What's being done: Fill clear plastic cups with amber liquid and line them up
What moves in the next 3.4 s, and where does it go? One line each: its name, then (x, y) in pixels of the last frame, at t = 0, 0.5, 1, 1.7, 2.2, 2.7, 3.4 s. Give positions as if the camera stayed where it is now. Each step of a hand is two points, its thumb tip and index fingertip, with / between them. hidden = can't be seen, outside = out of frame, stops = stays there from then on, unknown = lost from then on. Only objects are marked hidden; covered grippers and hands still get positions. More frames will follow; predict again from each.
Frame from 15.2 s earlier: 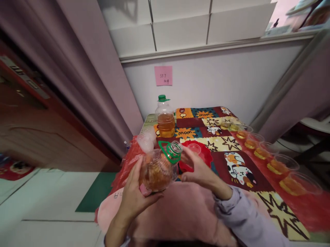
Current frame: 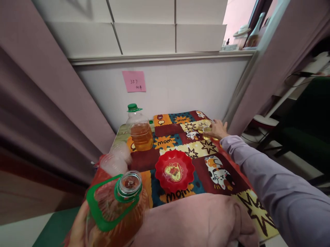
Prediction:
large plastic bottle with pink label: hidden hidden hidden (127, 220) (124, 223) (120, 222) (127, 211)
clear plastic cup: hidden hidden hidden (114, 166) (114, 167) (141, 151) (175, 165)
right hand: (202, 132)/(208, 129) (202, 133)/(209, 130) (196, 128)/(199, 126) (115, 170)/(113, 172) (114, 174)/(115, 171) (142, 157)/(142, 159) (174, 170)/(174, 171)

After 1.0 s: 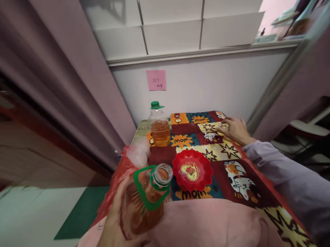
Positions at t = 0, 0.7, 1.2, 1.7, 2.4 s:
large plastic bottle with pink label: hidden (148, 204) (146, 206) (143, 204) (148, 197)
clear plastic cup: hidden (137, 156) (136, 157) (161, 145) (191, 164)
right hand: (216, 128)/(220, 126) (137, 159)/(135, 161) (136, 163)/(137, 160) (163, 151)/(162, 153) (191, 168)/(190, 169)

